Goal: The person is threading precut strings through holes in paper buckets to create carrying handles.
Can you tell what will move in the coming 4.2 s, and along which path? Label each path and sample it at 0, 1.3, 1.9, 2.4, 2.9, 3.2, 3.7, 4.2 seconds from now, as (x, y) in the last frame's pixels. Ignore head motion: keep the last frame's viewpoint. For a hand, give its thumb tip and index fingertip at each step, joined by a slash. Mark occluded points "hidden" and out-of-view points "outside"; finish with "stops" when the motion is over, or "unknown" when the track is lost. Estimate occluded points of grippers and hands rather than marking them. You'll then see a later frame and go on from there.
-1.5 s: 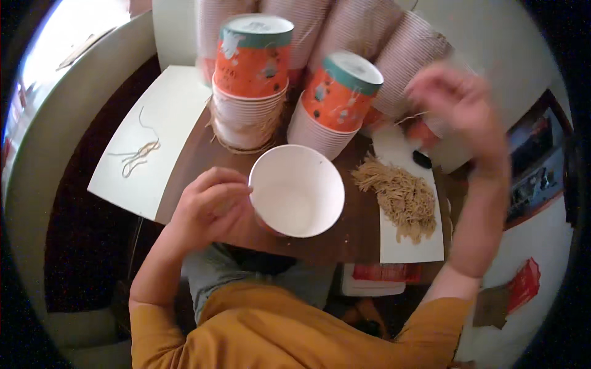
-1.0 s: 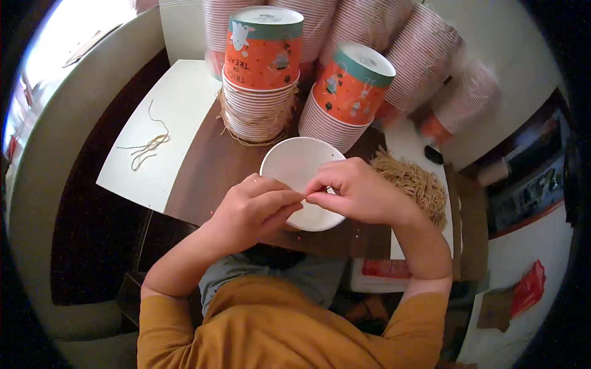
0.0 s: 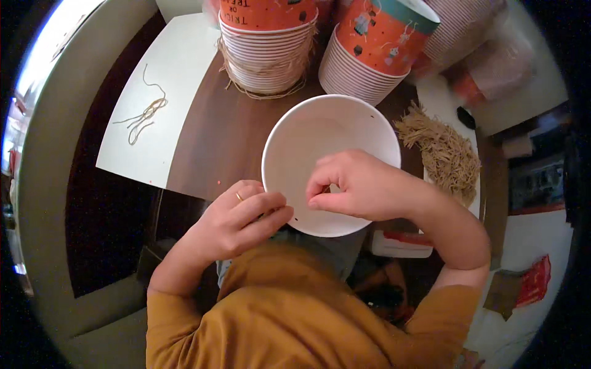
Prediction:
orange paper bucket with white interior: (330, 166) (331, 167) (327, 161) (329, 150) (330, 145) (322, 150) (331, 157) (332, 156)
tan twine string: (310, 201) (298, 213) (298, 206) (304, 197) (311, 190) (311, 198) (293, 235) (289, 243)
left hand: (271, 223)/(286, 207) (274, 227)/(288, 211) (274, 220)/(290, 200) (284, 203)/(281, 186) (295, 204)/(293, 201) (300, 192)/(311, 187) (303, 219)/(309, 212) (295, 216)/(295, 212)
right hand: (316, 207)/(315, 201) (308, 210)/(307, 206) (307, 217)/(307, 211) (320, 209)/(314, 196) (330, 201)/(326, 175) (328, 212)/(323, 191) (285, 267)/(280, 257) (318, 222)/(314, 211)

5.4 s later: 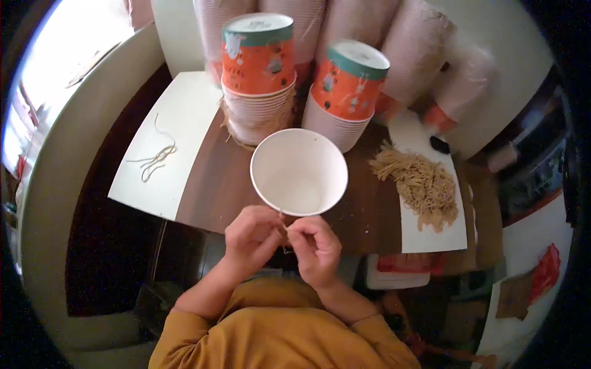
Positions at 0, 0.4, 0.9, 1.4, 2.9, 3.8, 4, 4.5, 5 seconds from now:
orange paper bucket with white interior: (299, 173) (292, 174) (266, 167) (256, 167) (257, 165) (256, 163) (248, 165) (237, 167) (238, 166)
tan twine string: (284, 231) (277, 226) (267, 220) (263, 223) (259, 215) (258, 221) (257, 230) (256, 234) (251, 221)
left hand: (277, 229)/(275, 221) (268, 221)/(264, 216) (260, 212)/(257, 210) (257, 218)/(255, 213) (250, 220)/(252, 214) (252, 222)/(249, 217) (249, 225)/(248, 223) (248, 225)/(252, 225) (249, 238)/(253, 241)
right hand: (291, 232)/(293, 229) (287, 224)/(291, 219) (273, 216)/(271, 210) (273, 211)/(263, 207) (264, 212)/(260, 213) (266, 205)/(256, 207) (264, 203)/(258, 203) (267, 198)/(259, 202) (260, 227)/(252, 214)

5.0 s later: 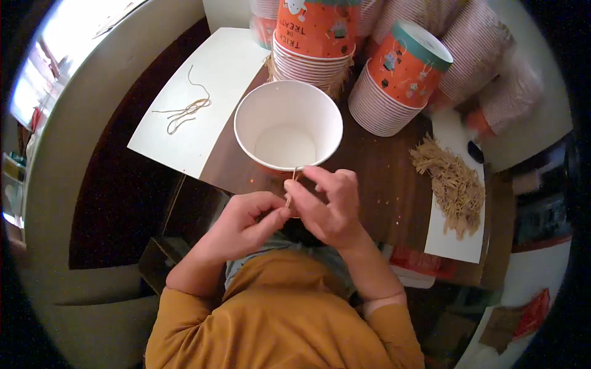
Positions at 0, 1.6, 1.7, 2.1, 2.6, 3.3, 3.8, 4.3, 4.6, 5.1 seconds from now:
orange paper bucket with white interior: (288, 128) (330, 160) (330, 160) (330, 160) (330, 160) (335, 166) (342, 176) stops
tan twine string: (292, 192) (360, 143) (363, 141) (324, 154) (326, 175) (342, 196) (340, 176) stops
left hand: (286, 210)/(288, 213) (318, 158)/(320, 163) (320, 159)/(322, 164) (309, 171)/(306, 180) (313, 186)/(310, 185) (298, 221)/(312, 205) (291, 232)/(303, 218) stops
right hand: (299, 199)/(295, 185) (366, 135)/(377, 100) (355, 150)/(360, 105) (314, 170)/(305, 153) (323, 189)/(300, 151) (351, 201)/(349, 199) (334, 219)/(331, 215) (332, 216)/(332, 211) (332, 217)/(333, 214) (334, 219)/(335, 216)

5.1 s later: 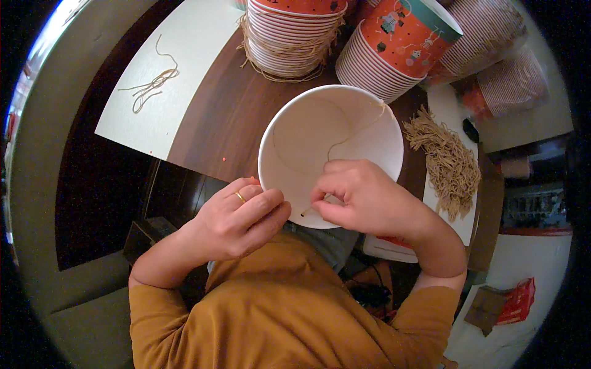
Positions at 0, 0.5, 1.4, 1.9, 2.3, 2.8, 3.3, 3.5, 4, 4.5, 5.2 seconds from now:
orange paper bucket with white interior: (330, 157) (327, 156) (329, 155) (330, 145) (327, 131) (329, 127) (337, 129) (335, 128) (333, 133) (339, 139) (341, 136)
tan twine string: (330, 152) (328, 153) (329, 151) (331, 156) (343, 138) (345, 134) (323, 153) (321, 159) (308, 180) (351, 155) (345, 154)
left hand: (270, 223)/(281, 208) (267, 222)/(280, 207) (270, 222)/(282, 205) (272, 206)/(287, 186) (294, 177)/(294, 164) (300, 172)/(303, 162) (277, 187)/(272, 187) (273, 192)/(268, 193) (288, 195)/(283, 165) (286, 178)/(287, 169) (301, 184)/(300, 174)
right hand: (319, 206)/(320, 201) (319, 213)/(319, 208) (313, 214)/(319, 211) (323, 219)/(317, 209) (328, 187)/(323, 173) (325, 182)/(316, 166) (330, 182)/(322, 152) (330, 183)/(329, 145) (300, 191)/(294, 176) (320, 190)/(314, 161) (326, 180)/(330, 172)

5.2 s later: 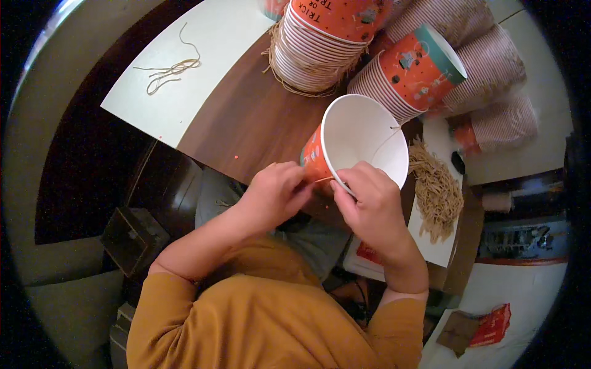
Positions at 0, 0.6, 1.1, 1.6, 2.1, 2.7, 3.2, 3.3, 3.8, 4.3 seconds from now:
orange paper bucket with white interior: (357, 151) (355, 144) (356, 143) (359, 143) (358, 159) (364, 179) (368, 179) (368, 178) (349, 152) (308, 125)
tan twine string: (356, 168) (351, 169) (337, 172) (335, 178) (339, 184) (322, 184) (330, 193) (347, 196) (322, 185) (293, 163)
left hand: (309, 191)/(309, 181) (303, 195)/(299, 175) (300, 193)/(297, 185) (295, 195)/(293, 196) (324, 179)/(339, 175) (328, 210)/(333, 208) (326, 216)/(330, 213) (323, 216)/(329, 210) (304, 194)/(302, 189) (287, 184)/(285, 179)
right hand: (337, 188)/(342, 181) (342, 185)/(346, 179) (340, 185)/(347, 178) (343, 189)/(352, 177) (347, 220)/(359, 203) (345, 152)/(354, 148) (352, 221)/(359, 214) (347, 236)/(358, 235) (326, 208)/(334, 199) (309, 182)/(295, 177)

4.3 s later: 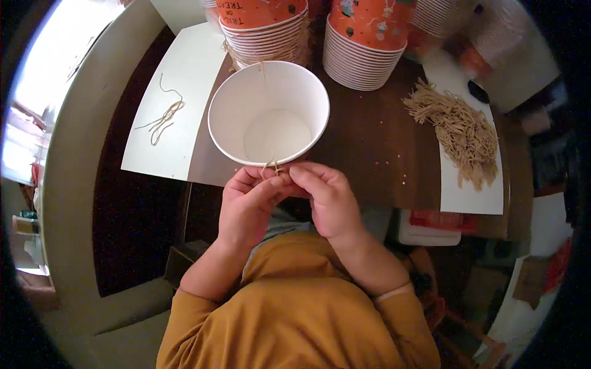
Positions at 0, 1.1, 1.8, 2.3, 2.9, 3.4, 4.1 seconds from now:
orange paper bucket with white interior: (270, 117) (255, 119) (257, 118) (248, 120) (245, 116) (243, 123) (249, 127)
tan twine string: (271, 157) (257, 161) (266, 153) (248, 169) (242, 169) (240, 169) (258, 189)
left hand: (271, 178)/(268, 175) (258, 184)/(253, 178) (269, 186)/(264, 179) (270, 193)/(263, 190) (264, 193)/(260, 192) (241, 187)/(255, 195) (224, 195)/(225, 200)
right hand: (293, 169)/(280, 170) (284, 172)/(270, 170) (284, 170)/(272, 167) (285, 158)/(273, 160) (291, 154)/(301, 149) (272, 187)/(262, 177) (286, 81)/(279, 40)

